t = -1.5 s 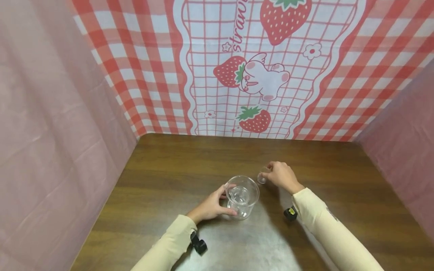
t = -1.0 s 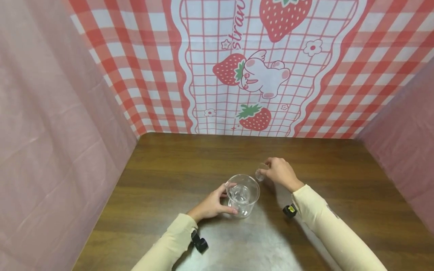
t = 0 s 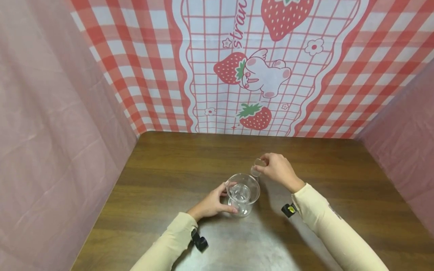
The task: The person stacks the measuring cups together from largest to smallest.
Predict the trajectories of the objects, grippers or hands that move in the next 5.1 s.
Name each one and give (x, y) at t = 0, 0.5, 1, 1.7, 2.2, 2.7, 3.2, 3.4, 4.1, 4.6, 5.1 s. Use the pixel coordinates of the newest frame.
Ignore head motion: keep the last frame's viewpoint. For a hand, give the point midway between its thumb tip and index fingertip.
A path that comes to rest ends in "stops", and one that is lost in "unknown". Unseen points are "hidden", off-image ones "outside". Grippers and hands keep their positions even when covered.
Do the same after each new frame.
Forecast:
smallest clear glass measuring cup: (258, 168) (257, 171) (257, 178) (254, 169) (254, 166) (254, 163) (253, 161) (253, 162) (251, 163) (249, 164) (248, 166)
right hand: (261, 164) (261, 167) (260, 174) (256, 166) (257, 163) (257, 160) (257, 159) (256, 159) (255, 160) (253, 162) (251, 164)

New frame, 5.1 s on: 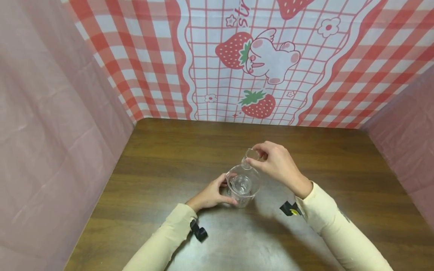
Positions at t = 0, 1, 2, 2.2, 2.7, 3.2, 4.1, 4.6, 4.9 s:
smallest clear glass measuring cup: (250, 159) (247, 163) (245, 174) (245, 177) (244, 181) (243, 182) (241, 183) stops
right hand: (254, 156) (251, 161) (247, 172) (247, 175) (246, 181) (245, 181) (244, 184) stops

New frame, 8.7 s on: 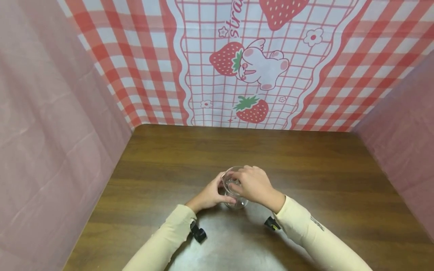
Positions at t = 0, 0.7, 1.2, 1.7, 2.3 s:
left hand: (238, 186) (238, 185) (237, 183) (235, 180) (230, 178)
right hand: (235, 182) (239, 180) (247, 174) (252, 172) (254, 174)

